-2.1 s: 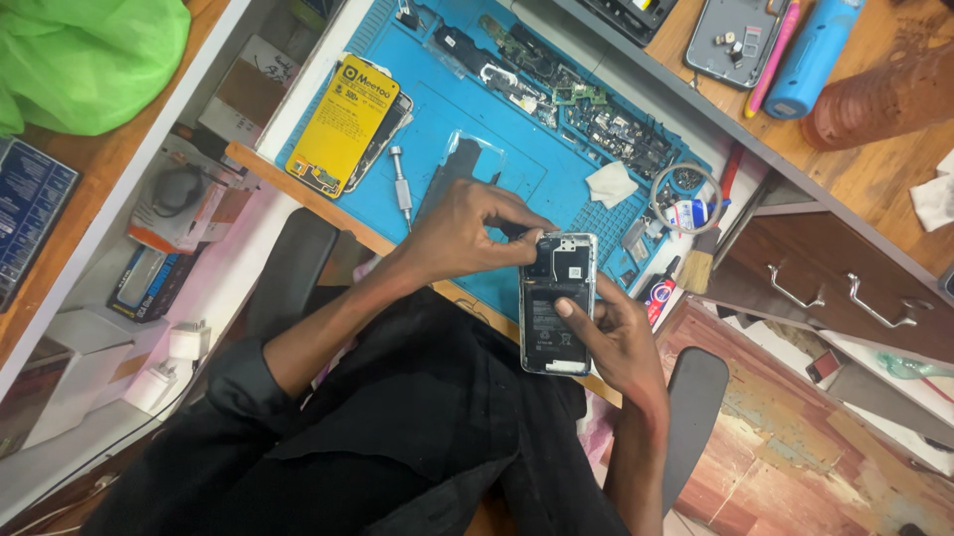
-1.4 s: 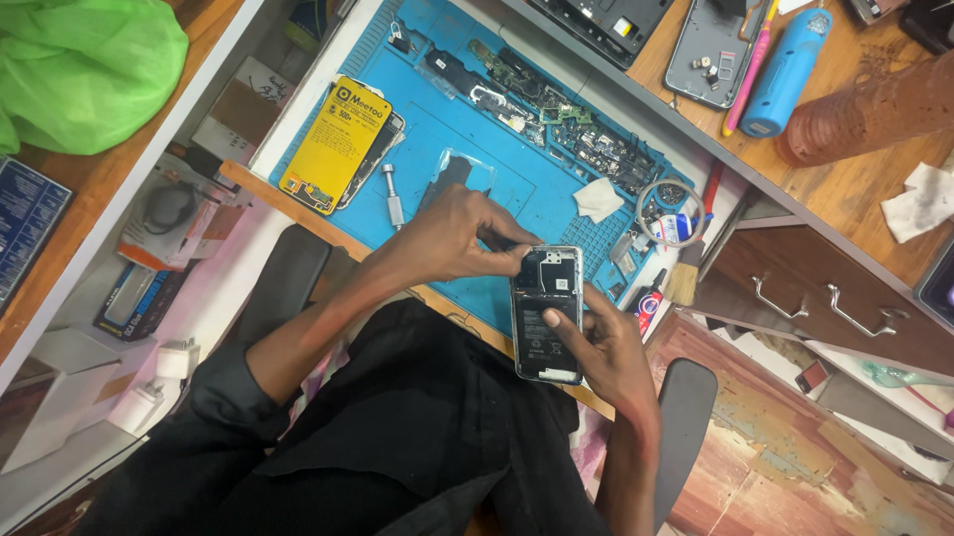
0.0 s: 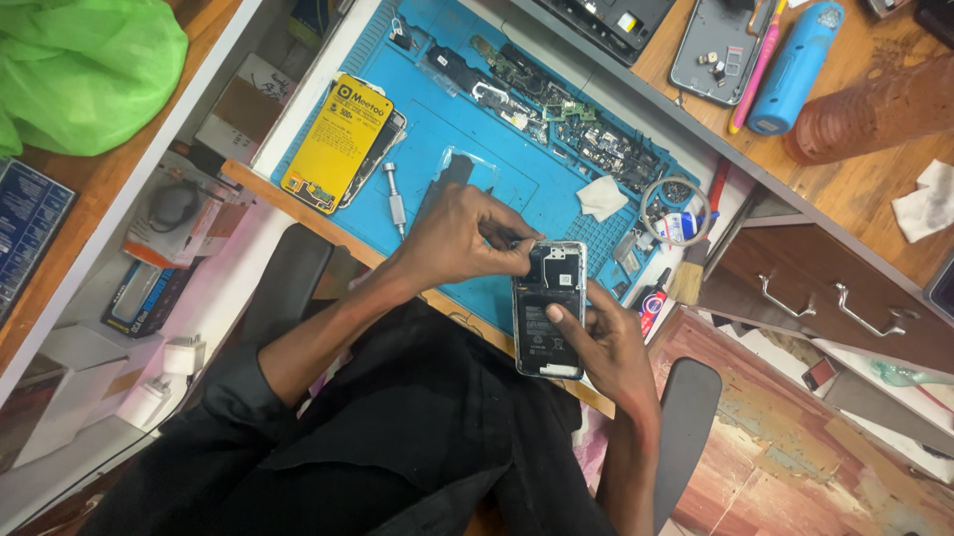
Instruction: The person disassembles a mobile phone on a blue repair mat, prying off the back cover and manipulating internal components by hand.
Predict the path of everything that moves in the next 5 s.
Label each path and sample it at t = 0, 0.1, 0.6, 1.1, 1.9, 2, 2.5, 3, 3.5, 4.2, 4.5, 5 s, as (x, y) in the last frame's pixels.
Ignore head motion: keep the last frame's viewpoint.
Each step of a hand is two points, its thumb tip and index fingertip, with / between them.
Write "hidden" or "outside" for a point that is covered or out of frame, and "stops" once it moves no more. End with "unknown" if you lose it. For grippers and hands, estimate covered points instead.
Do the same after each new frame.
opened smartphone with exposed battery: (550, 310) (550, 311) (551, 303) (559, 300) (616, 237) (626, 243) (565, 252) (520, 217) (523, 222) (526, 225) (567, 257) (541, 257)
left hand: (528, 256)/(535, 233) (529, 256)/(535, 235) (535, 242)/(541, 226) (531, 215)/(537, 215) (631, 334)/(638, 320) (599, 287)/(578, 285) (557, 261)/(556, 222) (514, 223)/(506, 192) (517, 228)/(510, 200) (509, 220)/(509, 191) (428, 184)/(422, 176) (406, 191)/(391, 164)
right hand: (551, 310)/(550, 288) (550, 311)/(550, 288) (552, 305)/(552, 280) (561, 301)/(560, 270) (617, 250)/(613, 231) (633, 251)/(629, 229) (605, 263)/(582, 244) (592, 355)/(582, 348) (781, 320)/(778, 291) (532, 244)/(530, 227) (575, 267)/(578, 255) (543, 267)/(567, 262)

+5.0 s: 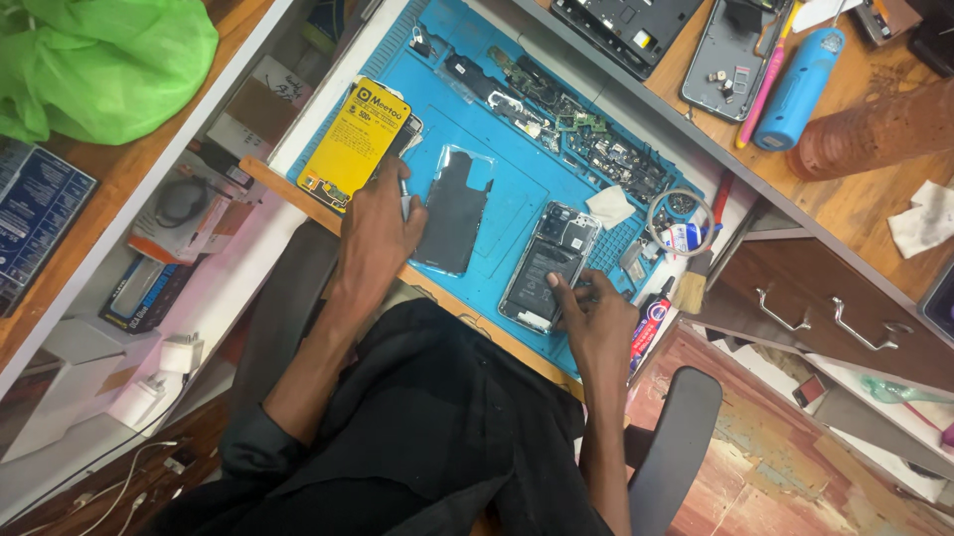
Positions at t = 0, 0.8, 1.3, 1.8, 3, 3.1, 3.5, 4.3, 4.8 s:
silver precision screwdriver: (404, 198) (614, 277) (671, 236) (643, 227) (622, 224) (621, 224) (624, 225) (624, 231) (652, 231)
left hand: (419, 198)/(405, 171) (590, 293)/(603, 262) (578, 287)/(576, 208) (574, 289)/(573, 208) (571, 290)/(581, 247) stops
right hand: (551, 278)/(575, 274) (608, 278)/(629, 247) (649, 229)/(715, 208) (618, 225)/(676, 190) (611, 238)/(647, 183) (655, 239)/(643, 179) (646, 238)/(644, 188) (638, 249)/(640, 194) (637, 234)/(700, 196)

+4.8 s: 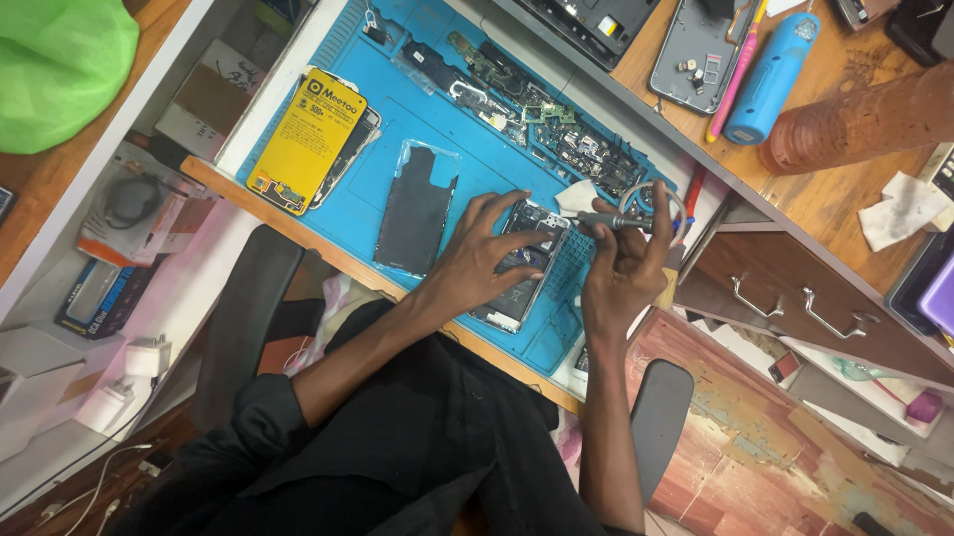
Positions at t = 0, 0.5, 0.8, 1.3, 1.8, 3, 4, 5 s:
silver precision screwdriver: (616, 222) (582, 205) (562, 204) (560, 203) (560, 204) (566, 208) (575, 222) (529, 234)
left hand: (541, 283)/(551, 238) (540, 284)/(549, 240) (538, 282)/(546, 239) (538, 281)/(545, 239) (535, 278)/(545, 248) (522, 285)/(542, 247) (475, 225)/(479, 218) (416, 215)/(418, 201)
right hand: (603, 224)/(663, 184) (575, 211)/(612, 160) (556, 212)/(572, 163) (563, 212)/(563, 162) (585, 213)/(570, 161) (591, 235)/(576, 167) (566, 224)/(625, 182) (551, 232)/(540, 183)

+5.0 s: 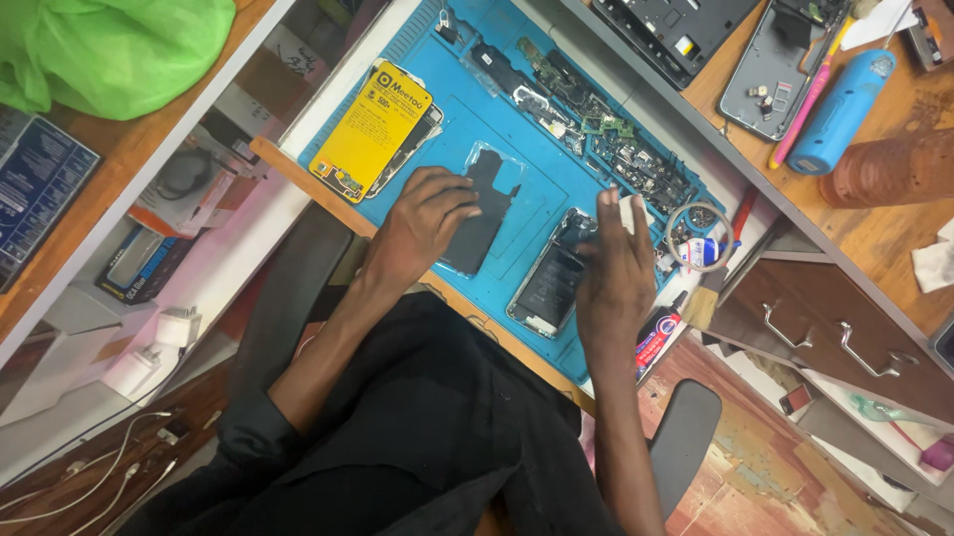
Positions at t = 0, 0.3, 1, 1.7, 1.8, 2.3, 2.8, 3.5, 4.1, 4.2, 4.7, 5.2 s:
silver precision screwdriver: (584, 246) (586, 246) (607, 244) (611, 251) (610, 252) (595, 260) (596, 261) (606, 269) (632, 267) (658, 271) (657, 281) (633, 268)
left hand: (469, 214)/(472, 201) (515, 240)/(518, 226) (554, 264)/(552, 237) (554, 264)/(551, 242) (555, 264)/(552, 242) (555, 279)/(561, 260) (554, 277)/(558, 260) (555, 276)/(558, 260) (566, 265)/(572, 254) (554, 257)/(561, 247) (493, 223)/(490, 208) (576, 280)/(587, 250)
right hand: (605, 246)/(606, 196) (586, 247)/(600, 198) (597, 250)/(631, 207) (613, 264)/(659, 218) (614, 264)/(655, 219) (598, 261)/(618, 223) (614, 264)/(614, 218) (594, 267)/(630, 228) (620, 264)/(688, 233) (646, 267)/(719, 247) (647, 279)/(714, 263) (625, 271)/(653, 237)

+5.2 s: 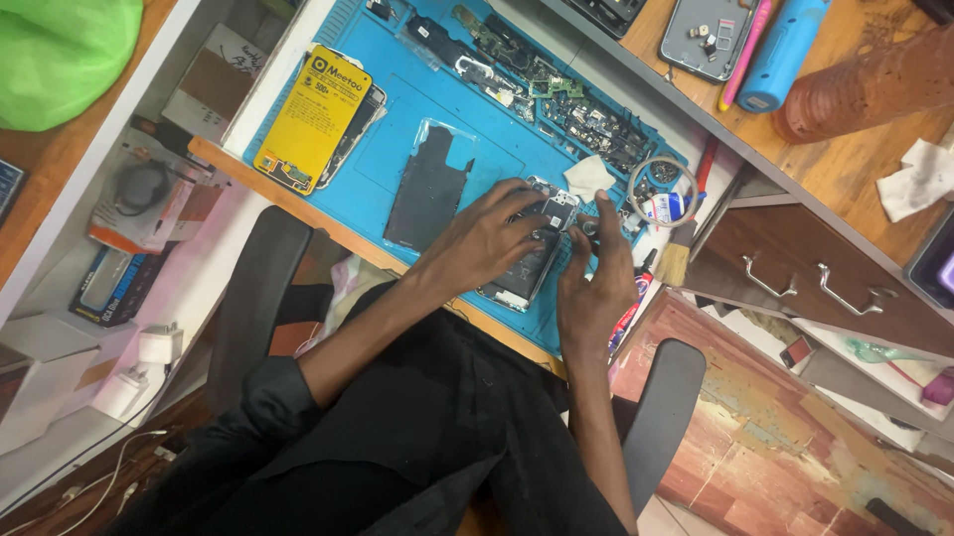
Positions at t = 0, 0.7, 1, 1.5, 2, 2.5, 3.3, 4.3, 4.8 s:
opened smartphone with exposed battery: (529, 247) (529, 247) (529, 247) (529, 247) (529, 247) (529, 247) (529, 203) stops
silver precision screwdriver: (590, 229) (590, 235) (589, 234) (590, 234) (603, 234) (586, 290) (585, 252) (560, 269) (551, 270)
left hand: (539, 250)/(547, 218) (538, 253)/(544, 223) (538, 254)/(544, 225) (539, 253)/(544, 222) (549, 252)/(552, 229) (445, 199)/(440, 185) (513, 289)/(533, 233) (515, 281)/(531, 230) (511, 279)/(529, 232)
right hand: (584, 234)/(605, 194) (586, 240)/(606, 205) (589, 238)/(607, 203) (587, 240)/(610, 205) (591, 238)/(650, 204) (552, 295)/(580, 246) (570, 253)/(618, 206) (537, 261)/(563, 242) (543, 267)/(547, 250)

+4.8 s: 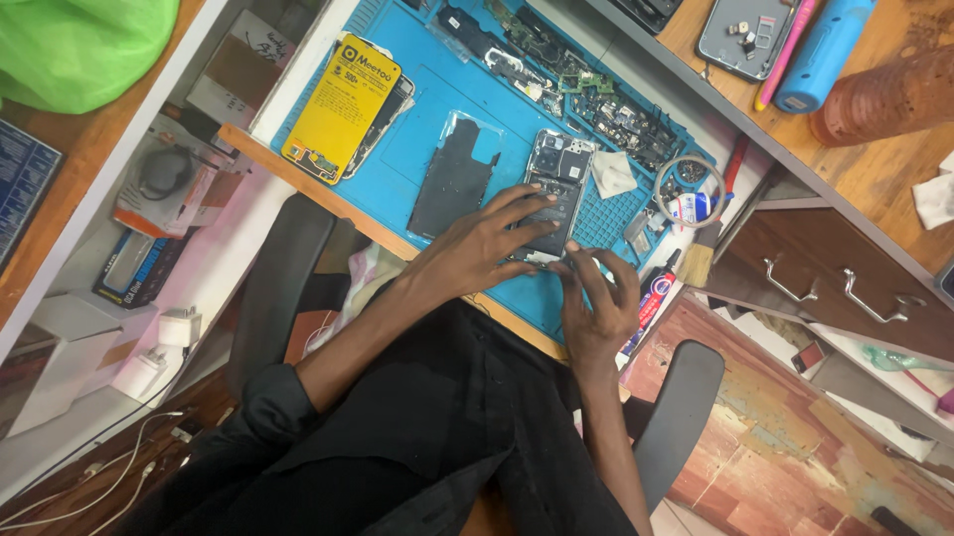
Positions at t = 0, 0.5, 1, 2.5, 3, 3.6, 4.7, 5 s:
silver precision screwdriver: (575, 266) (584, 264) (580, 263) (603, 261) (630, 252) (558, 229) (522, 225) hidden
left hand: (533, 275)/(554, 227) (532, 276)/(554, 226) (545, 283)/(566, 247) (564, 268)/(569, 252) (507, 220)/(517, 217) (452, 194)/(440, 184) (502, 232)/(495, 217) (501, 241)/(501, 226)
right hand: (566, 263)/(573, 247) (615, 273)/(597, 241) (603, 272)/(596, 238) (598, 268)/(640, 233) (615, 249)/(680, 226) (538, 235)/(594, 192) (535, 254)/(518, 223) (554, 259)/(532, 212)

